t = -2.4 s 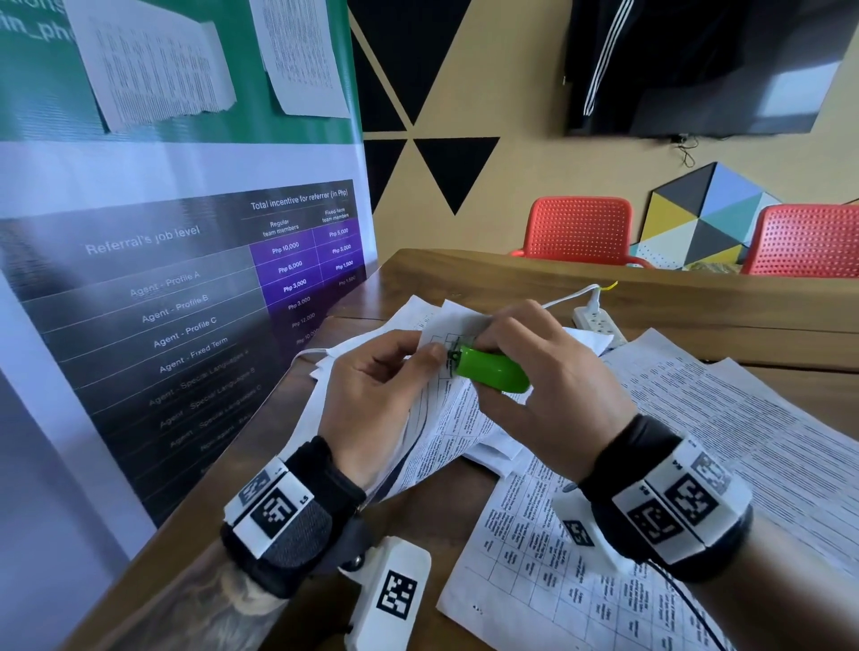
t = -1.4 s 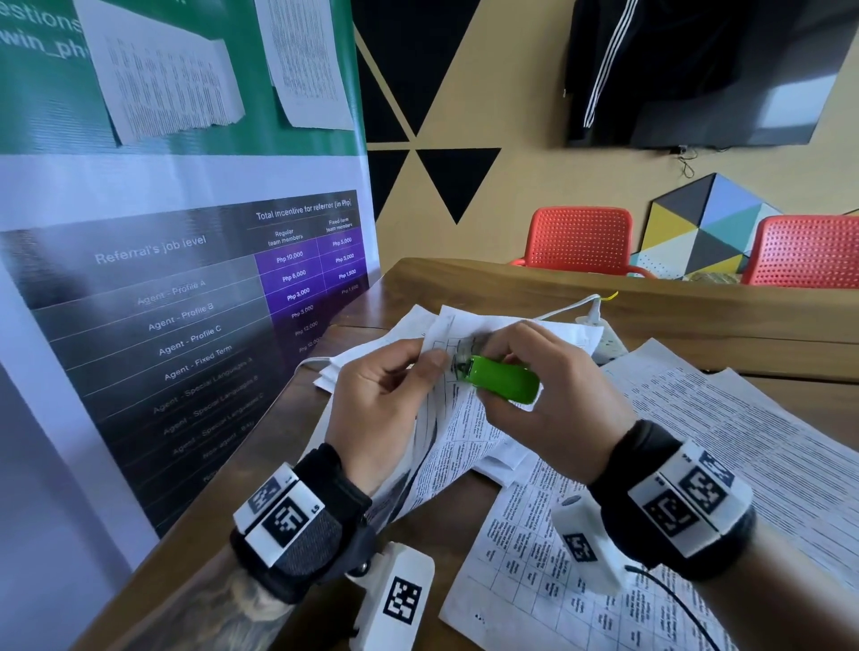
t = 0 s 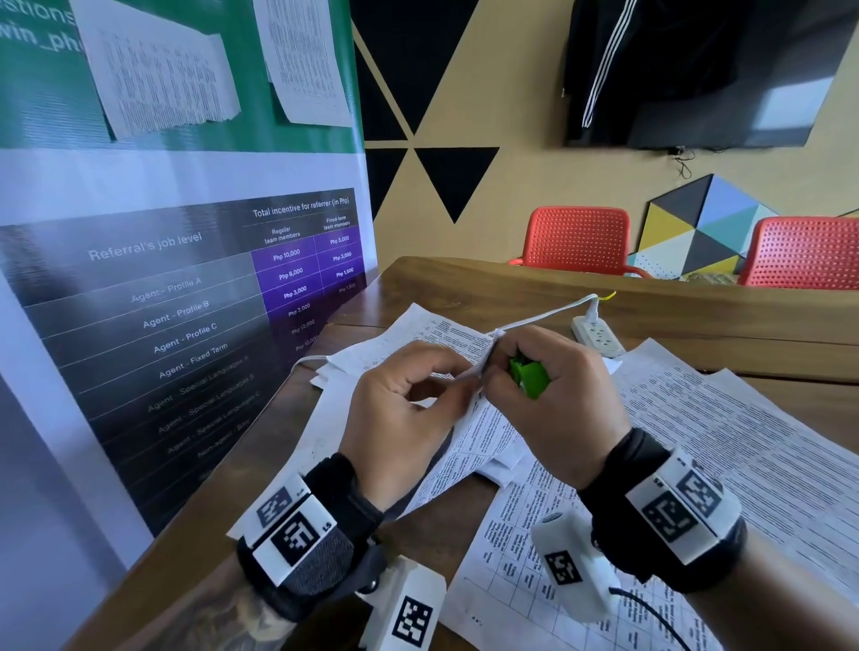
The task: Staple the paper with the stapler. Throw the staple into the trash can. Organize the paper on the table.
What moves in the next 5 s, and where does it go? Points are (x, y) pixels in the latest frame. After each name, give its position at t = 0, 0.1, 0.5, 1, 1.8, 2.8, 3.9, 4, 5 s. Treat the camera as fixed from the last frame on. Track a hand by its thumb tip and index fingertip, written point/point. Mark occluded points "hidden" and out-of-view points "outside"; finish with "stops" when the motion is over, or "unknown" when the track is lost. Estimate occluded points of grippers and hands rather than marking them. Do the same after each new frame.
green stapler: (529, 376) (532, 375) (520, 393) (549, 389) (574, 505) (580, 497) hidden hidden (589, 439)
set of printed sheets: (456, 436) (458, 432) (443, 444) (457, 438) (337, 446) (340, 443) (438, 436) stops
left hand: (474, 380)/(473, 379) (472, 365)/(467, 371) (459, 383)/(483, 363) (479, 392)/(488, 398) (527, 512)/(501, 523) (520, 475)/(516, 490) outside outside (455, 551)/(448, 501)
right hand: (491, 372)/(498, 379) (491, 369)/(499, 377) (480, 388)/(485, 394) (506, 401)/(503, 367) (552, 508)/(528, 518) (560, 511)/(537, 511) unknown

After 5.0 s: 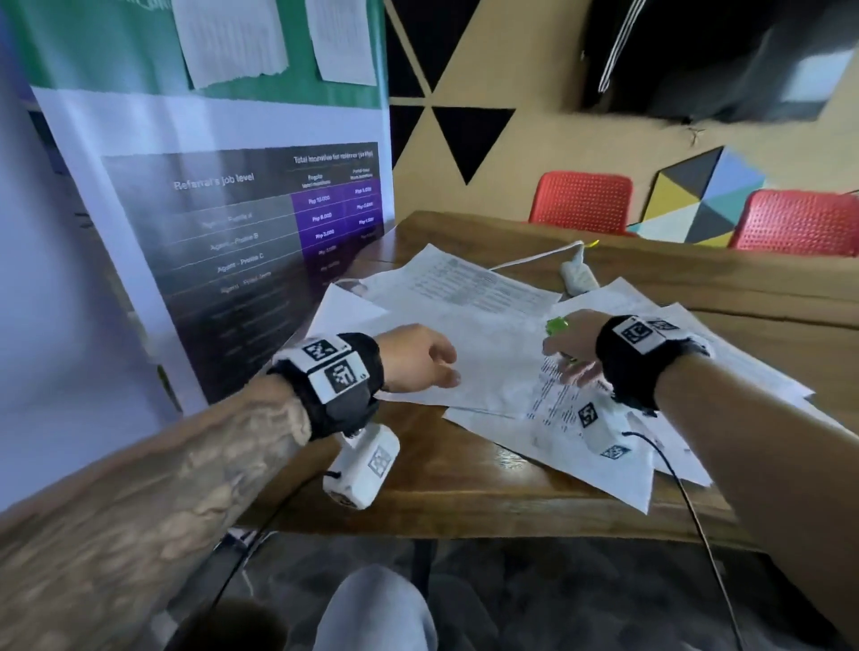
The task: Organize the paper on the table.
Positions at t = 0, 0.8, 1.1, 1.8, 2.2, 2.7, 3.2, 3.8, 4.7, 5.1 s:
green stapler: (557, 328) (579, 231) (611, 202) (626, 236) (668, 189) (689, 212) (677, 243) (639, 311) (614, 269) (551, 374)
set of printed sheets: (463, 352) (482, 263) (481, 223) (491, 238) (499, 244) (501, 218) (488, 246) (478, 312) (446, 252) (426, 295)
left hand: (460, 375)/(456, 355) (466, 298)/(462, 300) (446, 213)/(442, 212) (467, 249)/(453, 252) (432, 198)/(422, 172) (397, 192)/(398, 186) (382, 258)/(387, 236) (387, 314)/(391, 292) (478, 245)/(475, 259) (458, 288)/(454, 291)
right hand: (547, 350)/(557, 344) (552, 219)/(557, 221) (572, 224)/(590, 195) (595, 249)/(622, 204) (624, 200)/(629, 189) (632, 221)/(644, 206) (625, 257)/(636, 236) (599, 322)/(607, 309) (590, 253)/(588, 255) (546, 314)/(539, 319)

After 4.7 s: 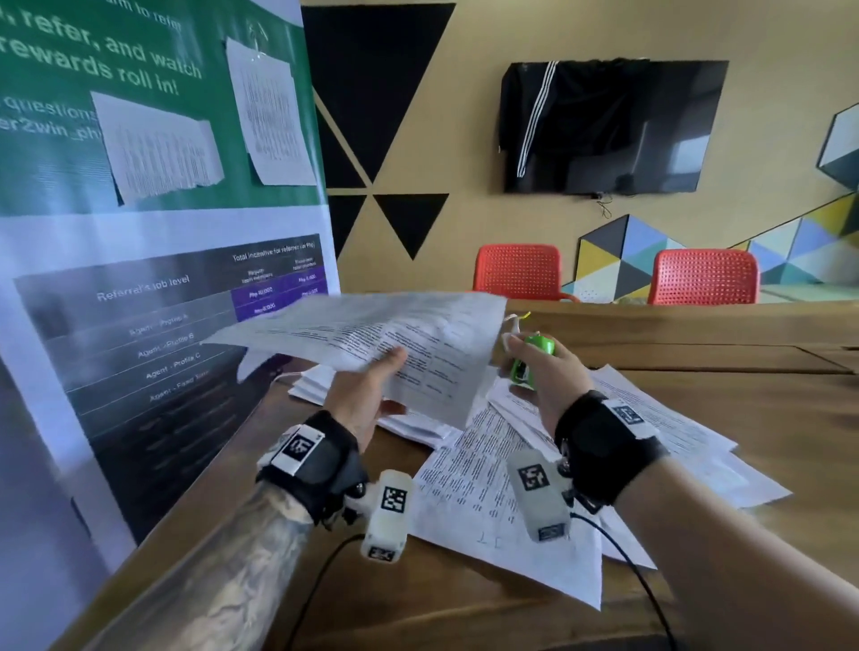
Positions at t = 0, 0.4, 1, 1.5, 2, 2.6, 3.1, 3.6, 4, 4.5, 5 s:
green stapler: (533, 354) (494, 460) (432, 487) (461, 382) (445, 399) (445, 403) (488, 385) (533, 365) (539, 362) (538, 364) (584, 387)
set of printed sheets: (383, 342) (369, 382) (358, 384) (349, 375) (352, 368) (364, 366) (373, 354) (408, 370) (421, 326) (412, 372) (406, 375)
left hand: (403, 345)/(405, 354) (394, 382)/(392, 383) (381, 379)/(380, 384) (364, 369)/(363, 373) (369, 365)/(363, 367) (390, 361)/(382, 364) (391, 346)/(382, 344) (411, 400)/(404, 405) (408, 327)/(393, 333) (396, 405)/(391, 414) (485, 402)/(471, 424)
right hand: (509, 342)/(508, 343) (482, 399)/(475, 405) (412, 503)/(423, 465) (454, 353)/(454, 376) (436, 379)/(432, 397) (424, 387)/(435, 409) (490, 356)/(472, 372) (519, 354)/(526, 356) (524, 354)/(532, 356) (520, 356)/(527, 357) (567, 403)/(579, 395)

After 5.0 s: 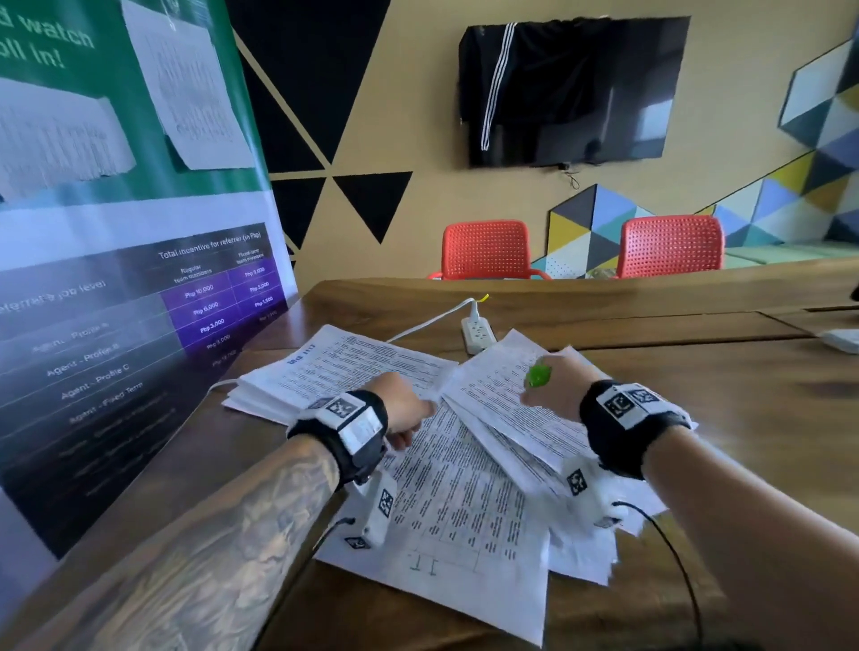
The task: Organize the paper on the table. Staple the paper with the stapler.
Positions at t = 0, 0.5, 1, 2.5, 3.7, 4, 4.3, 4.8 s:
green stapler: (538, 376) (605, 421) (582, 363) (439, 351) (351, 392) (336, 393) stops
set of printed sheets: (537, 409) (555, 403) (472, 419) (391, 354) (401, 455) (395, 471) (402, 466) (394, 471)
left hand: (431, 402)/(416, 427) (489, 414)/(494, 425) (566, 422)/(572, 429) (370, 304)/(398, 339) (331, 439)/(335, 433) (318, 423)/(324, 421) (314, 411)/(324, 388) (311, 408)/(318, 404)
right hand: (521, 395)/(534, 385) (592, 450)/(615, 443) (543, 380)/(581, 379) (417, 362)/(412, 340) (317, 408)/(346, 376) (310, 389)/(332, 388) (317, 369)/(330, 388) (323, 404)/(331, 392)

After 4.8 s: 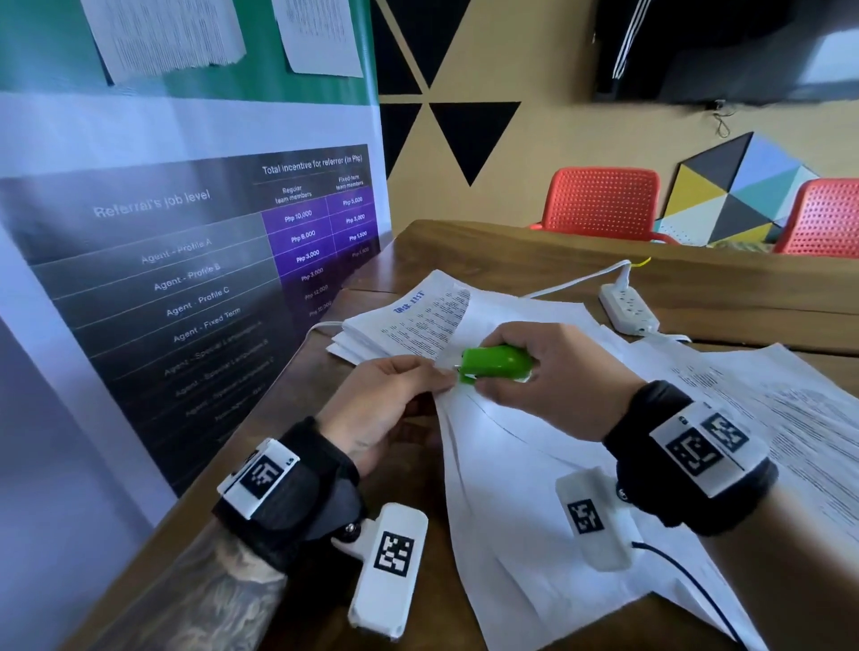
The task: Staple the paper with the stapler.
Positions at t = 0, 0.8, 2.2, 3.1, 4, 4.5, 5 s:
green stapler: (494, 364) (499, 367) (507, 360) (507, 363) (515, 356) (509, 363) (505, 360)
set of printed sheets: (530, 470) (532, 460) (525, 456) (530, 464) (528, 451) stops
left hand: (452, 382)/(458, 376) (449, 349)/(463, 361) (447, 344)/(461, 347) (455, 349)/(470, 351) (456, 349)/(467, 359) (455, 346)/(469, 358) (453, 339)/(465, 349)
right hand: (475, 381)/(484, 366) (474, 378)/(491, 363) (481, 358)/(490, 368) (481, 377)/(495, 360) (490, 352)/(496, 365) (484, 380)/(495, 358) (470, 375)/(489, 356)

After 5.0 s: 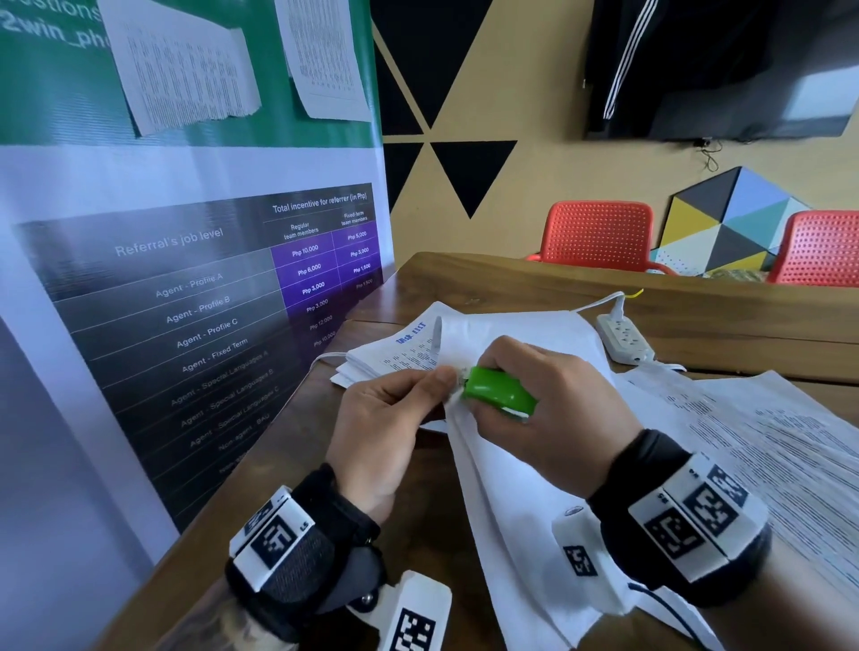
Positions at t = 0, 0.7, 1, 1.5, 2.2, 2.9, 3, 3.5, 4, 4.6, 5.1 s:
green stapler: (499, 392) (502, 386) (489, 393) (493, 390) (488, 391) (489, 395) (491, 393) (492, 389) (487, 392) stops
right hand: (467, 406)/(485, 387) (469, 397)/(490, 386) (466, 405)/(476, 386) (462, 399)/(482, 385) (468, 401)/(477, 383) (472, 409)/(475, 385) (464, 411)/(473, 385) (472, 392)/(478, 388) (464, 399)/(467, 381) (462, 425)/(457, 380) (477, 424)/(463, 386)

